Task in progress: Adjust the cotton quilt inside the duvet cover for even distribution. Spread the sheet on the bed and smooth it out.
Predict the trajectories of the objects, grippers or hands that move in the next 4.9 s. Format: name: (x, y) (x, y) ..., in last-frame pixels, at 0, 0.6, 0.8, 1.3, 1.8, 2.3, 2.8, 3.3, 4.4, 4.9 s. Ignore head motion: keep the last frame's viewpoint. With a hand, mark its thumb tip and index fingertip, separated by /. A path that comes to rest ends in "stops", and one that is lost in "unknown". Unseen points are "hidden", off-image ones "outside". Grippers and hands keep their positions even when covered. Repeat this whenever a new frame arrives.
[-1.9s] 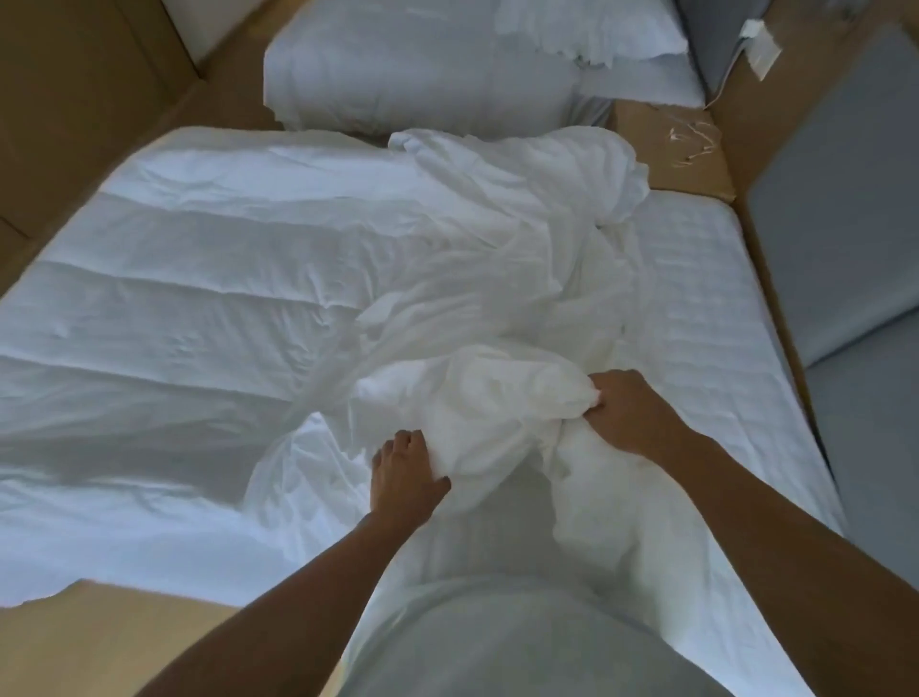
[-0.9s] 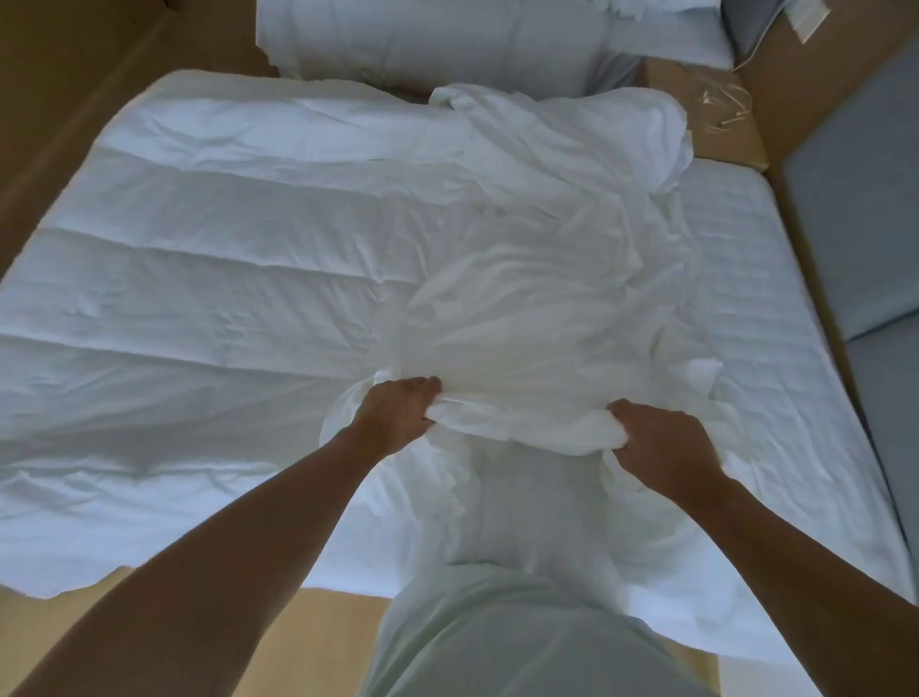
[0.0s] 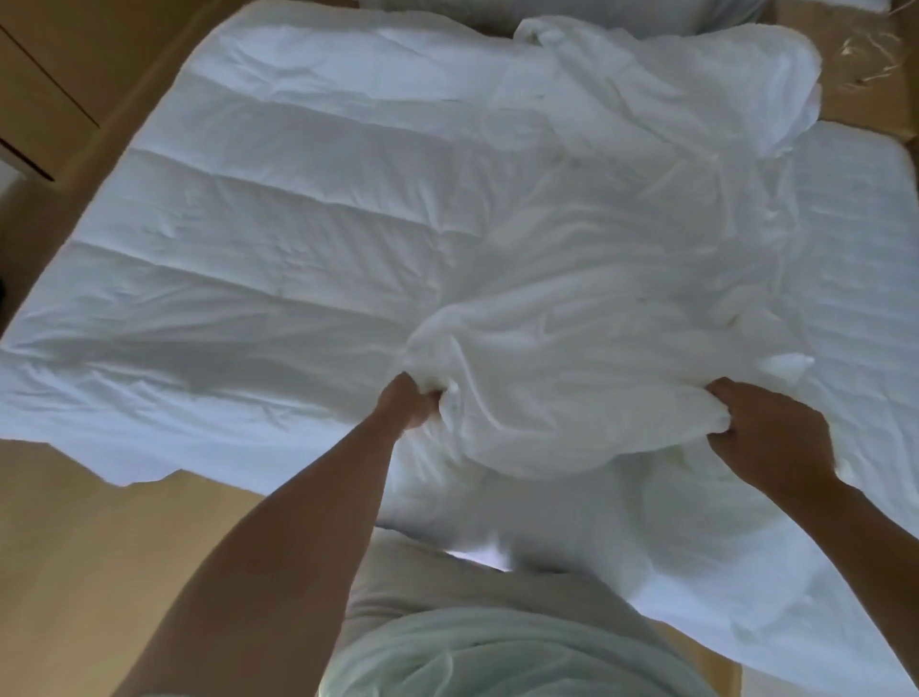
white duvet cover: (632, 266) (634, 284) (631, 294) (587, 298) (545, 308) (547, 306) (488, 328) (458, 299) (503, 342) (515, 302)
left hand: (449, 395)/(425, 394) (419, 363)/(422, 371) (363, 317)/(354, 346) (250, 342)/(260, 338) (195, 327)/(175, 339) (258, 330)/(238, 332) (181, 355)/(190, 353) (167, 180)/(159, 201) (151, 400)/(137, 401) unknown
right hand: (724, 437)/(718, 402) (513, 426)/(518, 396) (525, 427)/(523, 406) (492, 452)/(491, 427) (499, 467)/(500, 451) (399, 429)/(410, 421) (244, 323)/(260, 329) (193, 342)/(210, 327) (291, 357)/(307, 377) (298, 343)/(314, 351)

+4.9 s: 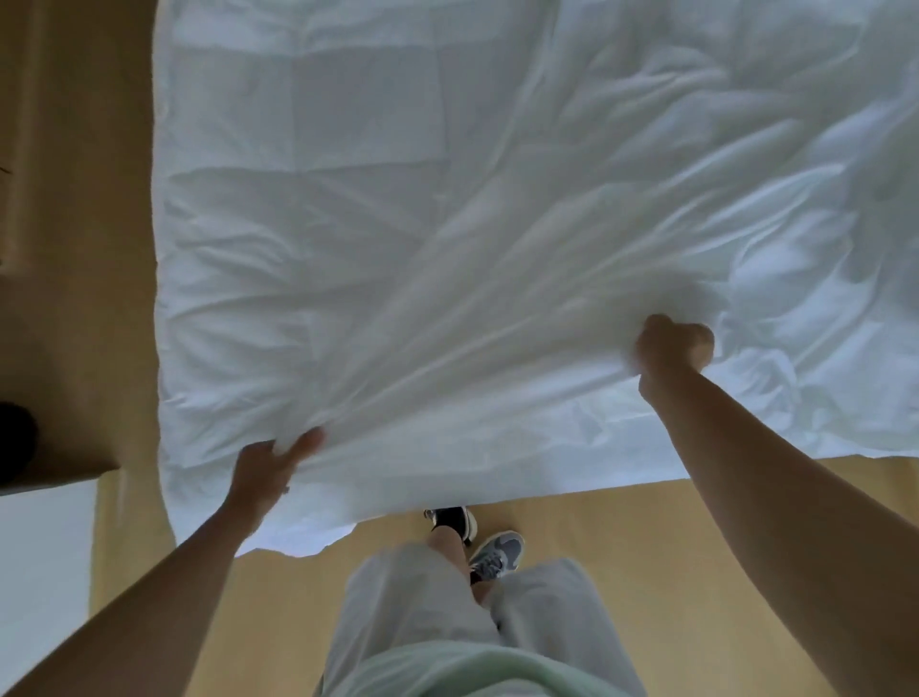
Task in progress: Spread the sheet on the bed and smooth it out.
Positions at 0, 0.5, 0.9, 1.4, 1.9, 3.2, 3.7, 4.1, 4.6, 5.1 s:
white duvet cover: (689, 201) (651, 211) (632, 221) (579, 247) (497, 198) (685, 279) stops
right hand: (654, 322)/(655, 325) (595, 436)/(601, 442) (331, 357)/(382, 364) (265, 411)/(273, 382) (255, 337)/(271, 322) outside outside outside outside outside

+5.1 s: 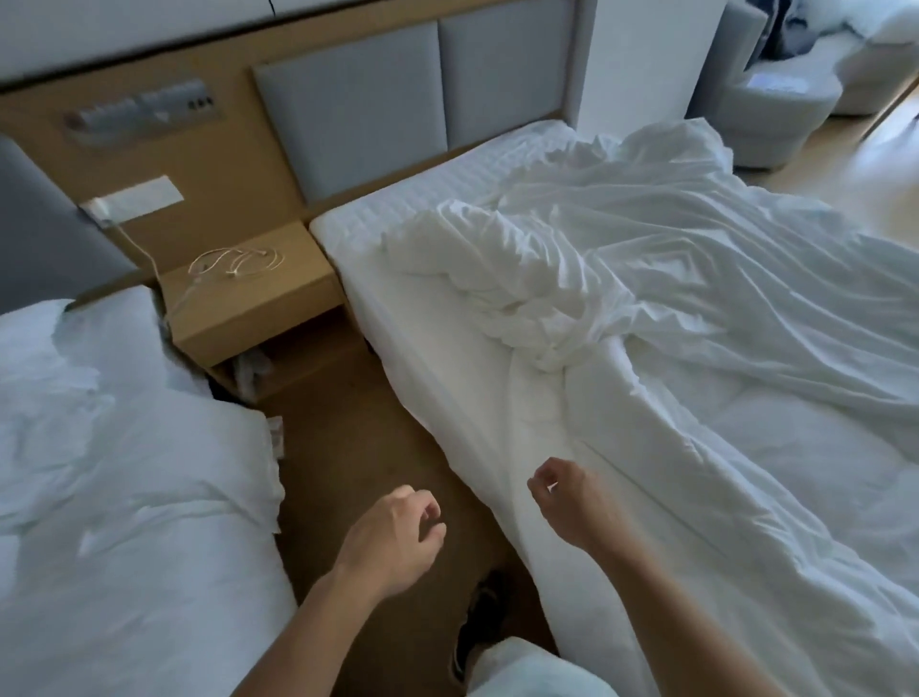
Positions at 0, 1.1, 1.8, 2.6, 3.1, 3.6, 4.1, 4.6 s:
white duvet cover: (675, 251) (614, 221) (622, 229) (634, 178) (610, 164) (628, 177) (634, 168) (630, 190)
white cotton quilt: (761, 489) (761, 489) (694, 492) (818, 472) (814, 485) (821, 492) (813, 471) (821, 474)
left hand: (450, 517)/(442, 507) (521, 307)/(515, 308) (515, 257)/(513, 247) (507, 183)/(515, 173) (577, 236)/(580, 233) (571, 219)/(573, 223) (567, 172)/(559, 176) (563, 281)/(565, 276)
right hand: (535, 476)/(537, 485) (488, 309)/(487, 309) (551, 350)/(560, 348) (630, 282)/(636, 290) (627, 281)/(631, 280) (633, 277)/(640, 291) (660, 271)/(655, 288) (694, 242)/(690, 262)

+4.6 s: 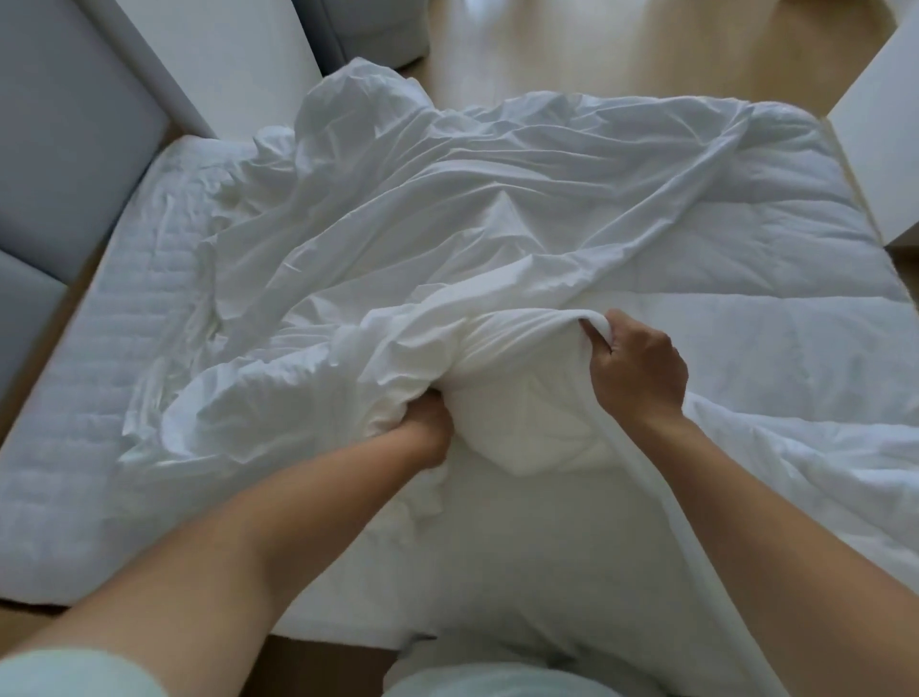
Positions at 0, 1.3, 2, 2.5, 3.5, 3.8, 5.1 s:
white duvet cover: (409, 251) (449, 252) (395, 279) (384, 312) (412, 331) (471, 331) (455, 333)
white cotton quilt: (761, 374) (720, 375) (787, 417) stops
left hand: (439, 432)/(429, 413) (502, 465)/(497, 474) (385, 433)/(391, 388) (190, 433)/(183, 397) (492, 474)/(508, 464) (451, 455)/(461, 454) (583, 590)/(558, 555)
right hand: (595, 318)/(611, 348) (479, 403)/(460, 432) (519, 431)/(519, 439) (736, 522)/(737, 546) (642, 547)/(628, 559) (708, 502)/(694, 525) (561, 509)/(557, 483)

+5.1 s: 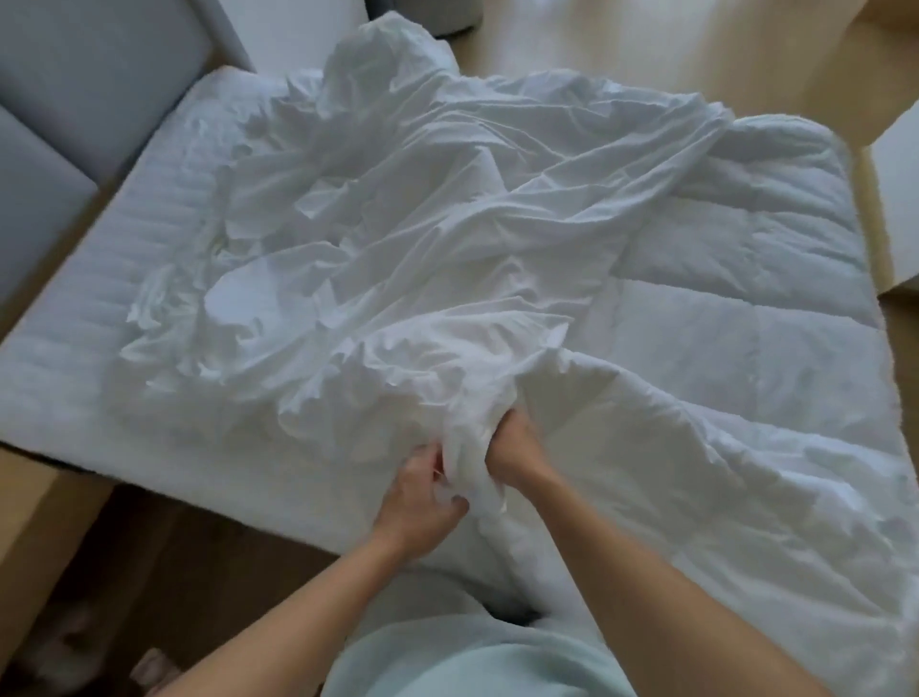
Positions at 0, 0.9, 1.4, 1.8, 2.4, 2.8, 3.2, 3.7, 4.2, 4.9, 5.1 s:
white duvet cover: (402, 251) (403, 263) (440, 279) (458, 288) (466, 308) (477, 374) (479, 386) (420, 318) (327, 277) (278, 265) (291, 265)
left hand: (469, 490)/(457, 461) (522, 569)/(534, 548) (455, 486)/(438, 497) (473, 481)/(460, 482) (559, 544)/(526, 555) (576, 563)/(568, 557) (499, 523)/(486, 535) (418, 495)/(401, 502) (219, 396)/(188, 391) (202, 354)/(172, 339) (192, 378)/(181, 377)
right hand: (467, 422)/(473, 405) (506, 461)/(515, 459) (582, 498)/(593, 473) (537, 464)/(540, 467) (556, 530)/(569, 494) (561, 530)/(564, 524) (602, 619)/(615, 625) (454, 482)/(461, 454) (278, 373)/(286, 357) (283, 387)/(294, 390) (278, 407)/(296, 412)

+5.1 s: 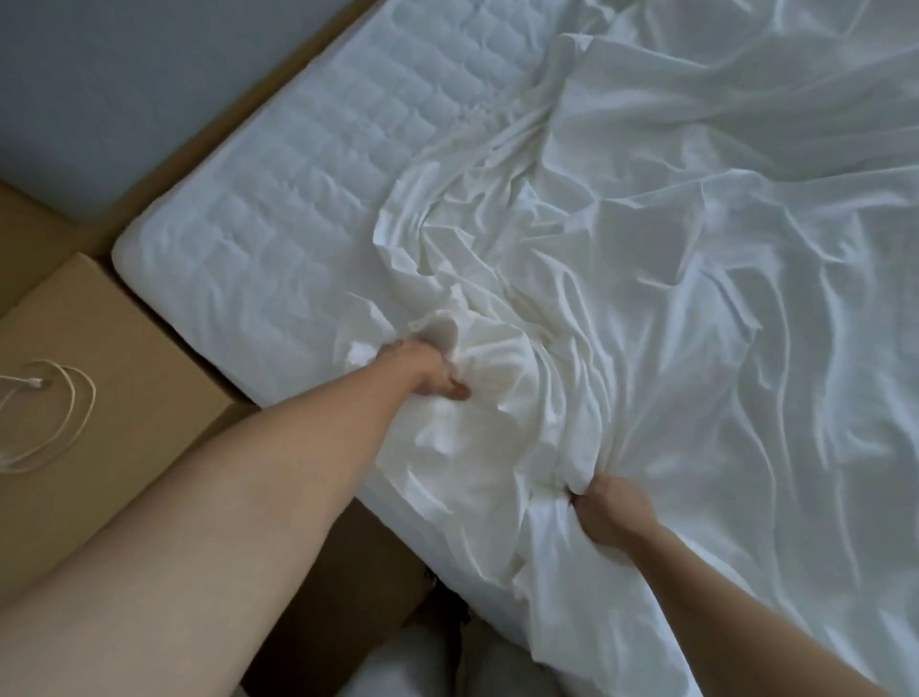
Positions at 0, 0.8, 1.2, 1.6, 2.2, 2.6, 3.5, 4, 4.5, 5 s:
white duvet cover: (704, 302) (641, 198) (626, 289) (670, 292) (828, 314) (805, 245) (768, 308) (827, 324) (840, 325) outside
left hand: (474, 395)/(434, 363) (384, 197)/(375, 182) (351, 233)/(339, 230) (314, 215)/(296, 214) (365, 174)/(386, 205) outside outside (396, 159)/(566, 44) outside (548, 282)/(744, 151)
right hand: (574, 491)/(583, 497) (551, 154)/(550, 173) (439, 364)/(473, 380) (631, 364)/(631, 396) (310, 434)/(451, 310) (389, 186)/(387, 159) (284, 228)/(421, 244) (452, 168)/(471, 139) (602, 428)/(610, 421) (748, 302)/(746, 275)

